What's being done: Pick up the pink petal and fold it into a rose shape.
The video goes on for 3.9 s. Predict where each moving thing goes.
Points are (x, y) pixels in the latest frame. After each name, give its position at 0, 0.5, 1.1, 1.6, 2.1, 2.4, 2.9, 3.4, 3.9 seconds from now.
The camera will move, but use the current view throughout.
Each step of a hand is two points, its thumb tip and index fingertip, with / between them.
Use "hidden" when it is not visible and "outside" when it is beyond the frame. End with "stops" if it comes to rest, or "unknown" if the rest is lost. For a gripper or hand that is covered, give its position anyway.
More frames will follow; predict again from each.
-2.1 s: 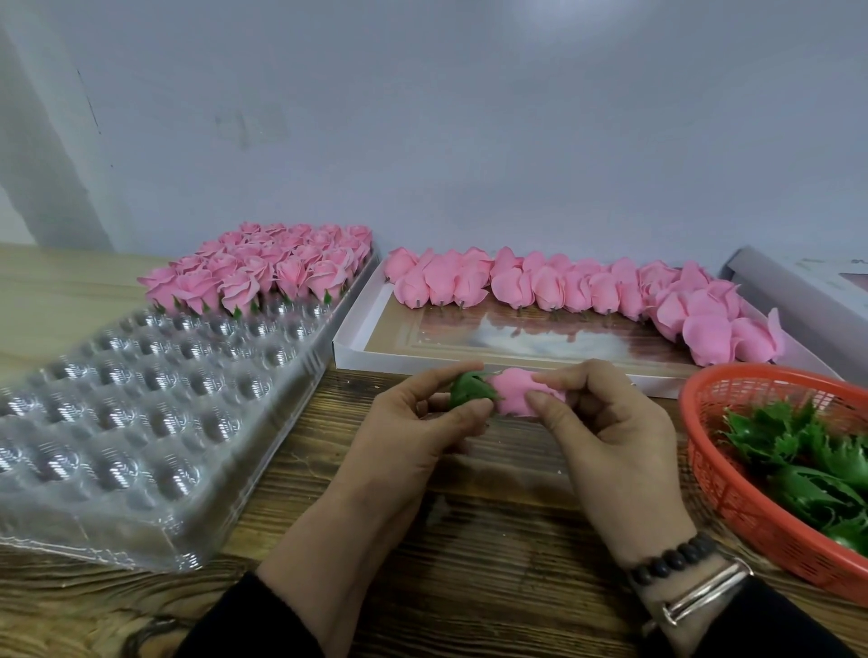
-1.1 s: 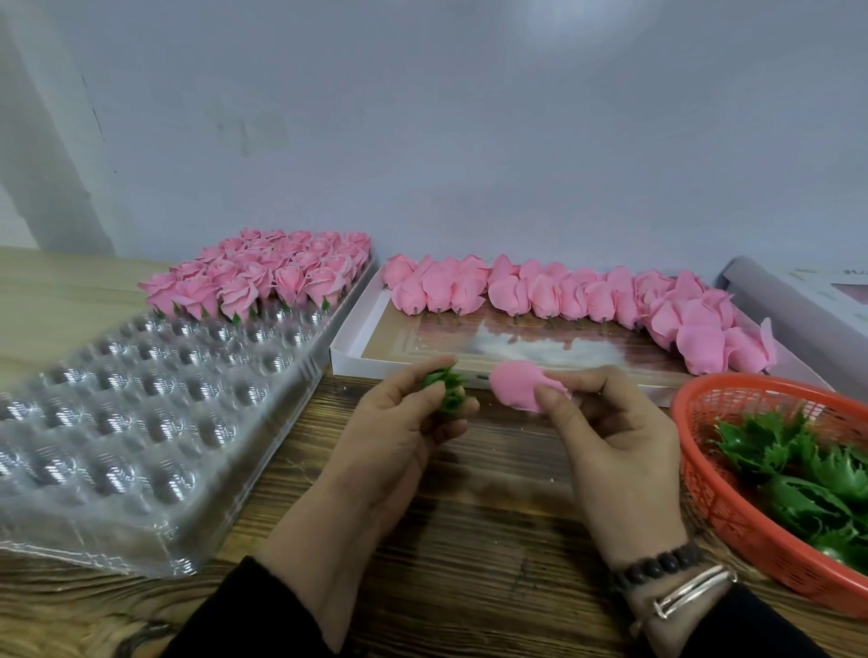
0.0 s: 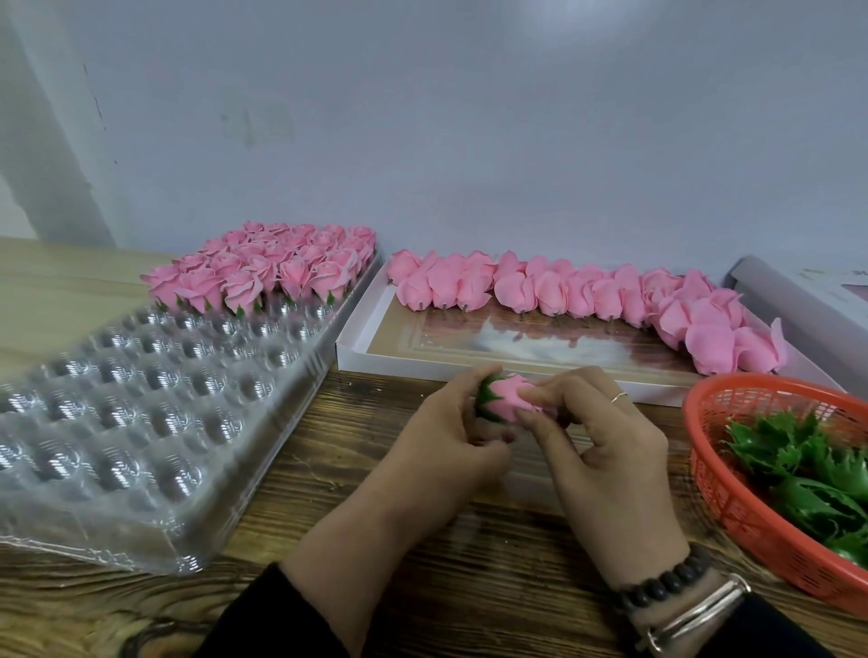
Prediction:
pink foam rose: (513, 399) (475, 434) (449, 395) (440, 386) (454, 390) (455, 395) (487, 432) (483, 435) (497, 423)
green plastic calyx: (487, 397) (488, 412) (490, 430) (480, 423) (489, 432) hidden hidden hidden hidden
left hand: (515, 450)/(525, 372) (500, 443)/(518, 446) (515, 376)/(523, 376) (505, 374)/(522, 386) (524, 397)/(536, 405) (502, 407)/(489, 417) (514, 460)/(515, 437) (520, 452)/(489, 394) (543, 443)/(542, 446)
right hand: (521, 409)/(519, 402) (477, 422)/(465, 417) (466, 449)/(488, 415) (452, 445)/(478, 407) (458, 449)/(470, 443) (489, 415)/(496, 370) (468, 439)/(469, 427) (472, 438)/(469, 433) (512, 361)/(478, 352)

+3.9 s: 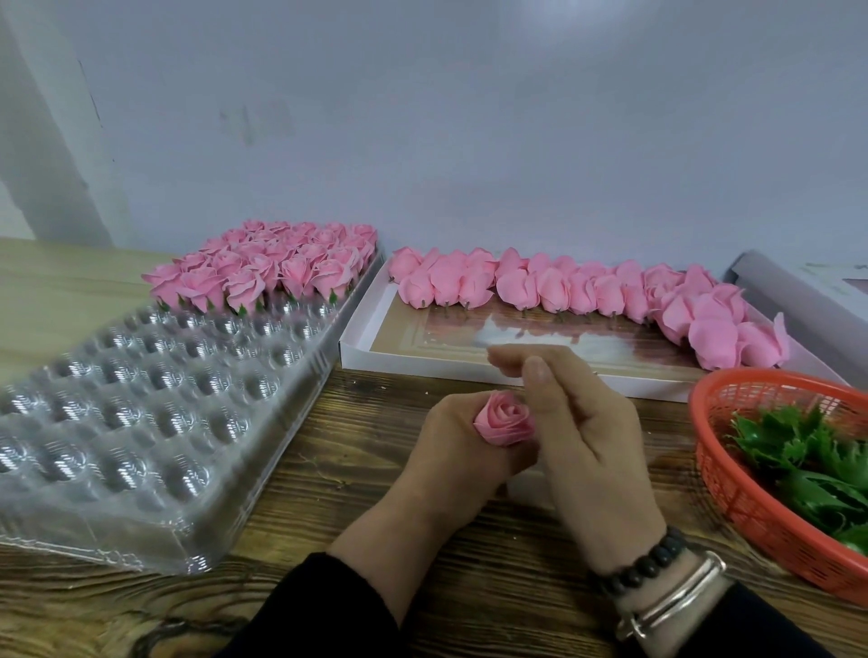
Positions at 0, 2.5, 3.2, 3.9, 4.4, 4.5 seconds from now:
pink foam rose: (505, 419) hidden hidden (530, 416) (525, 429) (510, 416)
left hand: (550, 439)/(550, 442) (532, 442)/(560, 454) (521, 419)/(536, 374) (534, 408)/(550, 414) (545, 443)/(568, 427) (538, 431)/(557, 432)
right hand: (521, 357)/(486, 349) (462, 406)/(429, 413) (476, 388)/(438, 392) (477, 389)/(451, 356) (464, 419)/(424, 391) (450, 436)/(447, 352)

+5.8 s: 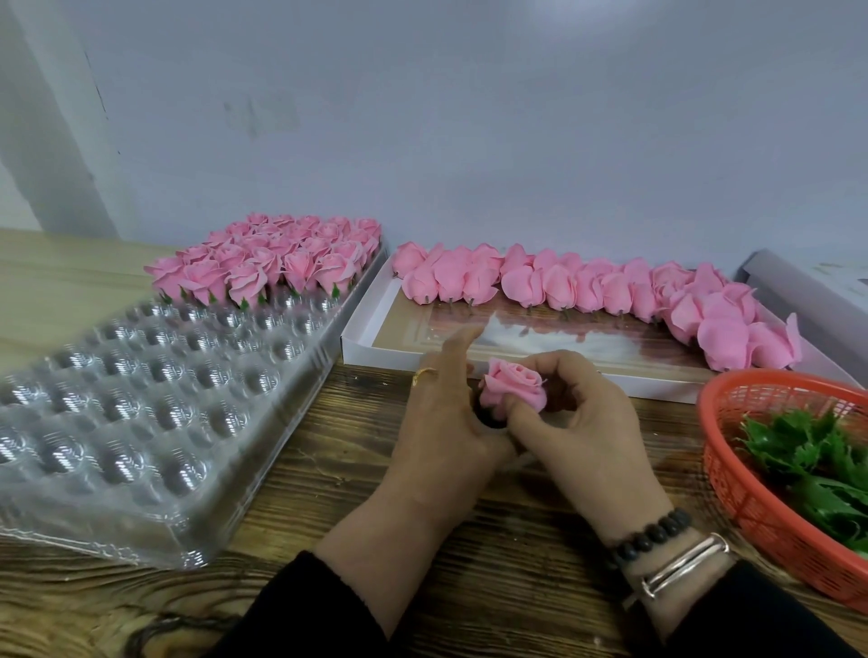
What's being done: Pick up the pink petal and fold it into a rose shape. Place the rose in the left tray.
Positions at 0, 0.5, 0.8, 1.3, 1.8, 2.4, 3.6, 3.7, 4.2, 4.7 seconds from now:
pink foam rose: (511, 388) (511, 394) (479, 367) (269, 247) (288, 270) (286, 281) stops
green plastic calyx: (486, 412) (392, 351) (347, 322) (286, 283) hidden hidden hidden hidden hidden hidden
pink foam rose: (419, 284) (419, 284) (419, 284) (419, 284) (419, 284) (419, 284) (426, 275) (423, 282) (402, 274) (530, 360)
pink foam bud with loose petals: (449, 277) (449, 277) (449, 277) (449, 277) (449, 277) (449, 277) (449, 277) (449, 277) (435, 303) (433, 301)
left hand: (538, 440)/(494, 321) (506, 424)/(515, 375) (503, 379)/(489, 359) (285, 257)/(271, 236) (291, 285)/(284, 267) (292, 298)/(280, 277) (427, 281)/(434, 272) (422, 278)/(413, 272) (408, 271)/(391, 260) (536, 373)/(518, 368)
right hand: (492, 402)/(506, 377) (485, 410)/(500, 393) (519, 375)/(495, 367) (476, 407)/(473, 402) (473, 415)/(469, 400) (476, 416)/(469, 400) (475, 414)/(472, 401) (478, 413)/(474, 404) (478, 413)/(476, 407) (504, 366)/(466, 376)

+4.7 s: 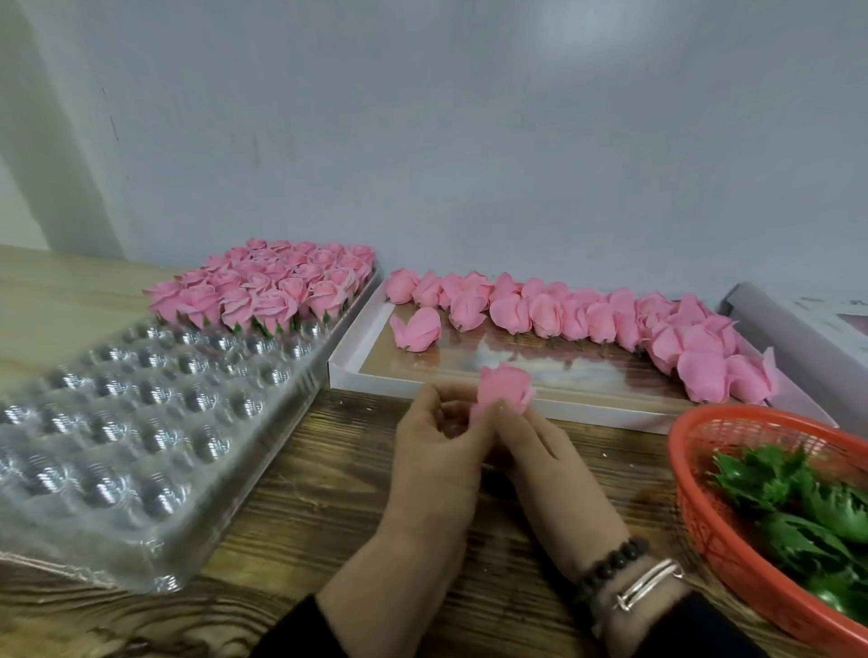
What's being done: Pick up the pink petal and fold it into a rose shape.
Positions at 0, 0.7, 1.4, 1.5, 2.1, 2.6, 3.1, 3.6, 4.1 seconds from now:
pink foam rose: (503, 392) (529, 445) (406, 387) (413, 392) (441, 411) (435, 407) (470, 442) (487, 415) (485, 436)
left hand: (509, 404)/(493, 399) (550, 475)/(522, 420) (478, 392)/(472, 375) (476, 392)/(474, 362) (504, 386)/(502, 395) (492, 400)/(477, 412) (501, 464)/(480, 328) (507, 438)/(485, 402) (482, 432)/(483, 413)
right hand: (475, 399)/(443, 406) (523, 389)/(506, 420) (484, 410)/(488, 381) (459, 450)/(457, 406) (432, 442)/(437, 431) (473, 417)/(464, 413) (448, 444)/(449, 434) (499, 408)/(505, 407) (452, 471)/(447, 404)

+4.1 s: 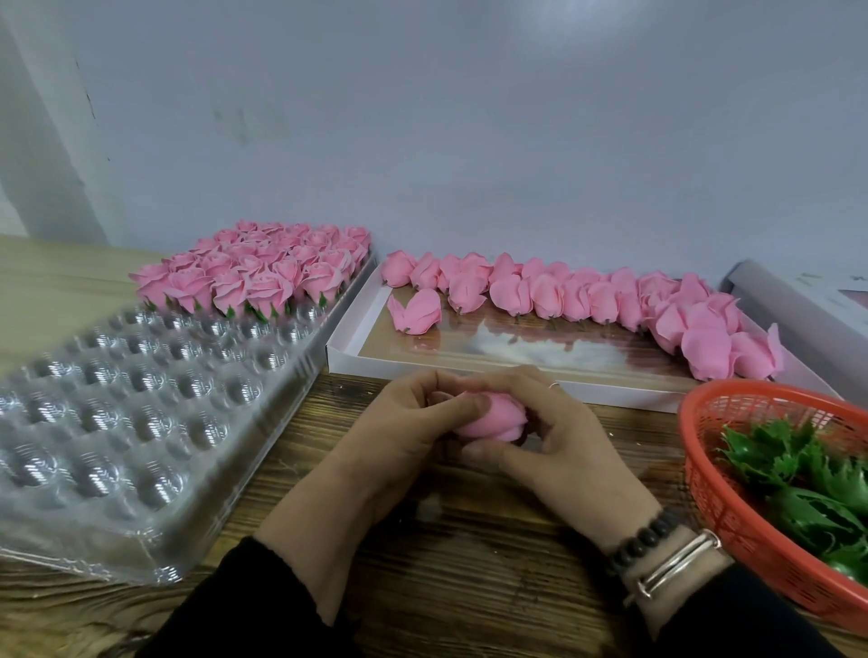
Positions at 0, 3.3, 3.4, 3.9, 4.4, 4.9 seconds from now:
green plastic calyx: hidden (554, 356) (438, 365) (423, 403) (446, 406) (448, 408)
left hand: (490, 412)/(489, 393) (584, 371)/(612, 343) (443, 359)/(467, 342) (421, 401)/(442, 375) (453, 417)/(483, 390) (481, 445)/(483, 385)
right hand: (459, 453)/(454, 384) (487, 411)/(483, 414) (479, 416)/(481, 413) (509, 425)/(512, 412) (484, 430)/(489, 416) (490, 431)/(484, 413)

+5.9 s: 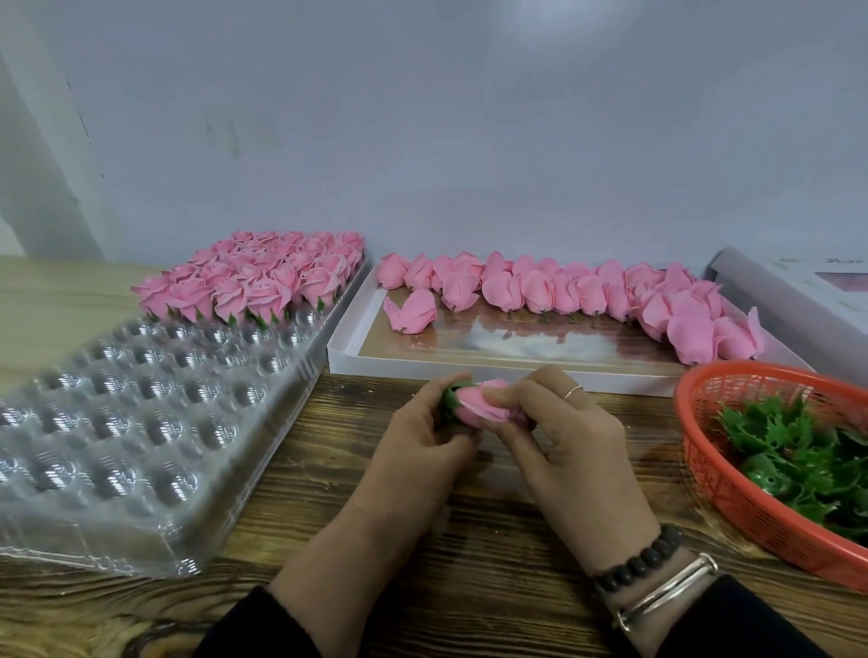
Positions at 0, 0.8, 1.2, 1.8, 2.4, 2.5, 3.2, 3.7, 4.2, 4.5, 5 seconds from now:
pink foam rose: (484, 404) (468, 433) (419, 390) (434, 400) (446, 404) (460, 415) (473, 427) (470, 426) (492, 429) (505, 432) (481, 425)
green plastic calyx: (450, 403) (456, 413) (460, 419) (466, 435) hidden hidden hidden hidden hidden hidden hidden
left hand: (480, 432)/(488, 376) (480, 449)/(495, 442) (478, 379)/(482, 354) (485, 380)/(507, 389) (487, 417)/(475, 413) (494, 428)/(488, 366) (507, 457)/(502, 429) (510, 451)/(518, 456) (509, 430)/(543, 430) (529, 441)/(544, 451) (508, 440)/(514, 412)
right hand: (494, 418)/(485, 396) (448, 431)/(438, 409) (445, 446)/(462, 396) (432, 461)/(458, 407) (463, 433)/(463, 366) (453, 443)/(443, 374) (467, 433)/(469, 420) (449, 431)/(439, 394) (472, 399)/(432, 393) (450, 440)/(438, 398) (451, 433)/(450, 414)

